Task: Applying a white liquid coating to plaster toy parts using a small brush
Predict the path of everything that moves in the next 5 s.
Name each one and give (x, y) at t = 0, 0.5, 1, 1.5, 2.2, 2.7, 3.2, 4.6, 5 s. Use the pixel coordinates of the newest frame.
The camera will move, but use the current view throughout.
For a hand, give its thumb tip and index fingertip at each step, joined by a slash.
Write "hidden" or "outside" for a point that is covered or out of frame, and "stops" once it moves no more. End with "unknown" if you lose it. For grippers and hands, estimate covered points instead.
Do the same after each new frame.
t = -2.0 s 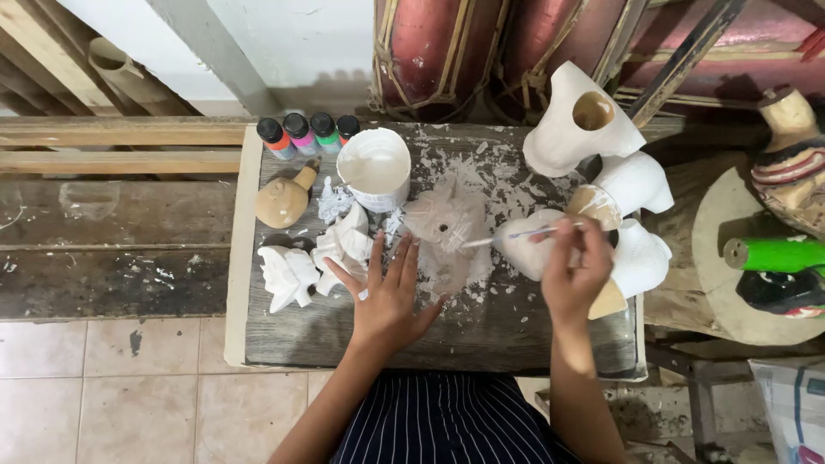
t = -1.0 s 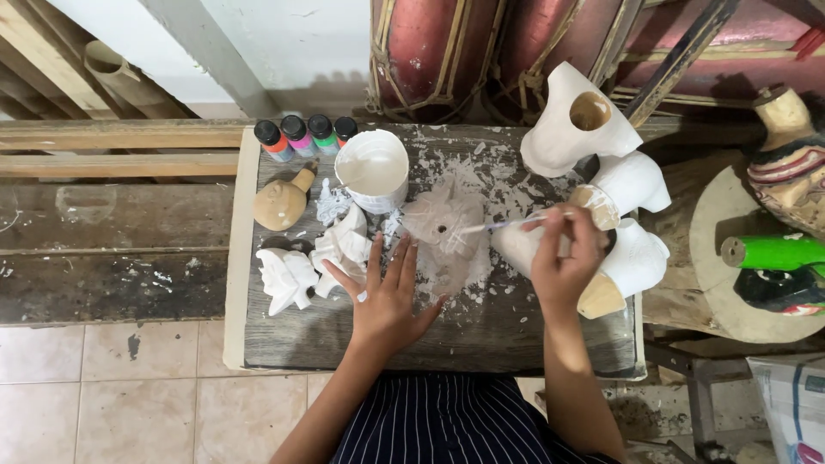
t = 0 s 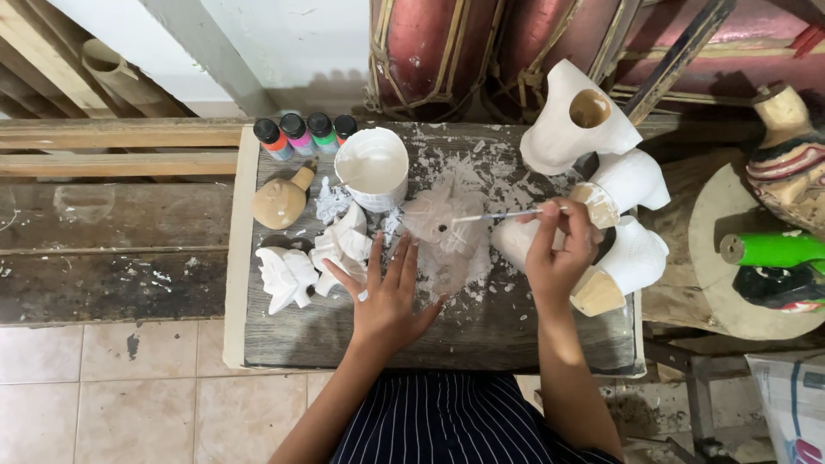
small thin paintbrush: (508, 215) (506, 217) (512, 211) (511, 210) (506, 210) (502, 211) (491, 218) (496, 236) (500, 236)
right hand: (551, 206)/(538, 211) (546, 201)/(532, 211) (556, 206)/(542, 208) (554, 202)/(538, 207) (548, 205)/(534, 209) (536, 204)/(528, 203) (526, 213)/(515, 216) (533, 233)/(518, 237) (537, 233)/(526, 237)

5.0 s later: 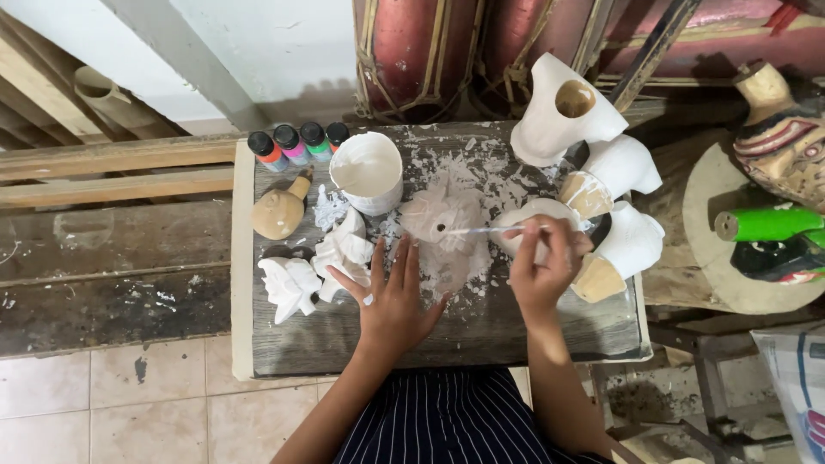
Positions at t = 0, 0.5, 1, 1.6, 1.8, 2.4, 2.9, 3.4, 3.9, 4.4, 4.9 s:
small thin paintbrush: (498, 229) (489, 238) (514, 230) (513, 236) (532, 225) (521, 226) (528, 213) (510, 224) (519, 211) (527, 199) (535, 197)
right hand: (534, 223)/(523, 228) (520, 229)/(511, 237) (554, 228)/(539, 230) (548, 226)/(538, 233) (573, 221)/(565, 225) (559, 210)/(551, 215) (565, 198)/(555, 205) (542, 205)/(534, 216) (551, 200)/(539, 212) (569, 190)/(555, 201) (575, 194)/(562, 202)

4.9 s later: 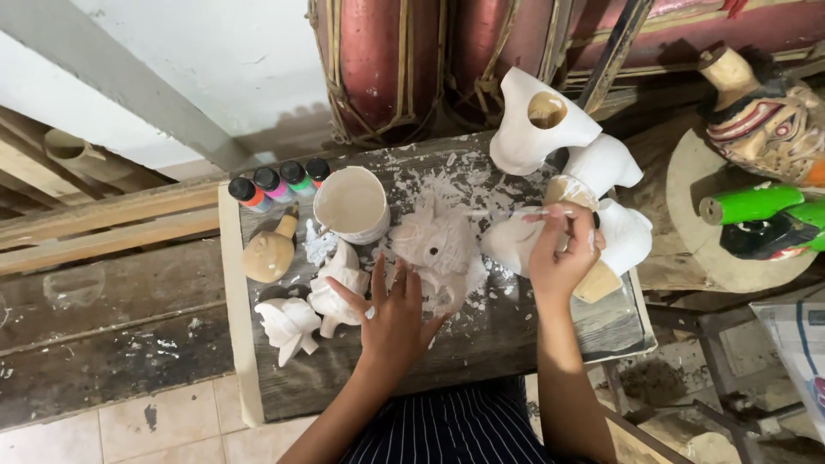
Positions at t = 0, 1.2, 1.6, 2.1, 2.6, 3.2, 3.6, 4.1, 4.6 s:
small thin paintbrush: (520, 214) (507, 230) (518, 243) (501, 249) (502, 225) (506, 211) (511, 207) (512, 201) (507, 202)
right hand: (558, 206)/(547, 215) (546, 218)/(539, 219) (557, 237)/(546, 229) (532, 226)/(525, 242) (543, 204)/(533, 216) (544, 194)/(536, 200) (552, 191)/(543, 198) (546, 186)/(540, 192) (543, 187)/(537, 192)

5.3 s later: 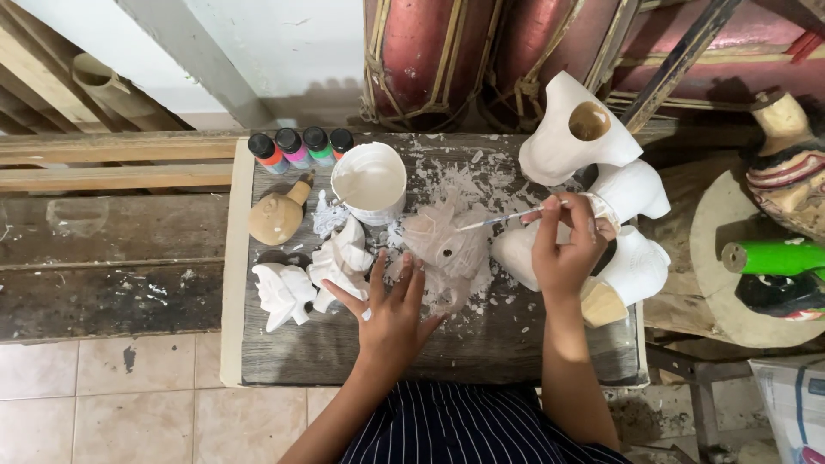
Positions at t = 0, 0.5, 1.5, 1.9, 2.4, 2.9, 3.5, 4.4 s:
small thin paintbrush: (509, 217) (386, 180) (503, 230) (498, 227) (478, 238) (507, 223) (501, 222) (487, 231)
right hand: (553, 200)/(544, 208) (396, 169)/(390, 164) (551, 206)/(539, 212) (541, 215)/(532, 218) (508, 222)/(500, 226) (556, 211)/(544, 213) (544, 209)/(533, 215) (526, 214)/(513, 217)

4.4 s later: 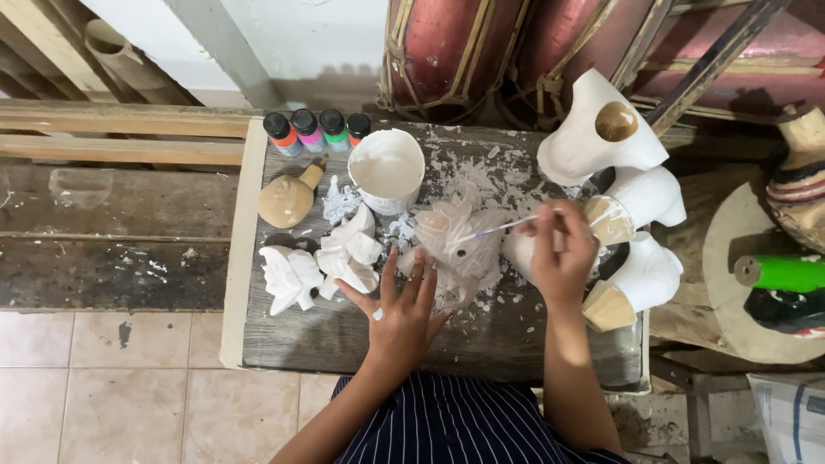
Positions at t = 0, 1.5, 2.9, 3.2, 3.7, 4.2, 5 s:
small thin paintbrush: (504, 227) (518, 205) (525, 193) (522, 192) (512, 201) (505, 202) (508, 213)
right hand: (545, 212)/(532, 214) (561, 191)/(549, 194) (571, 184)/(560, 185) (569, 184)/(558, 184) (546, 183)/(534, 190) (545, 182)/(534, 191) (548, 194)/(537, 198)

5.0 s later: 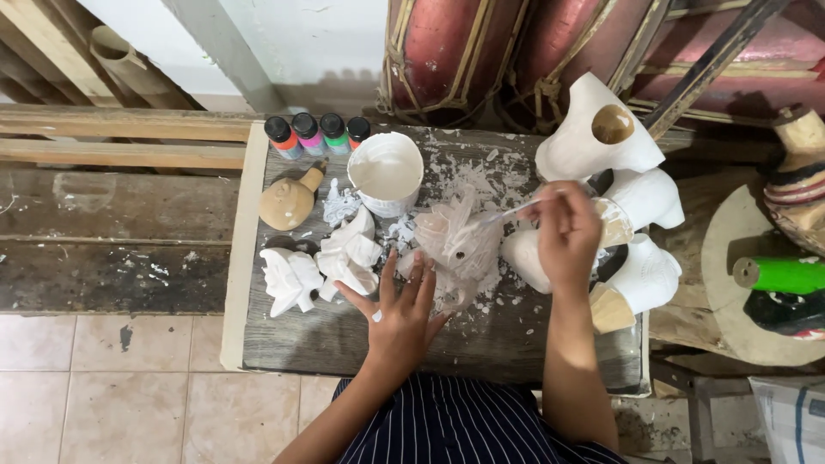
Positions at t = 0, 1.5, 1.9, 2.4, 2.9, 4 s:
small thin paintbrush: (507, 214) (483, 223) (480, 224) (490, 210) (493, 209) (481, 205)
right hand: (546, 195)/(535, 200) (508, 197)/(499, 210) (502, 202)/(495, 212) (527, 188)/(515, 195) (526, 181)/(517, 192) (518, 179)/(508, 186)

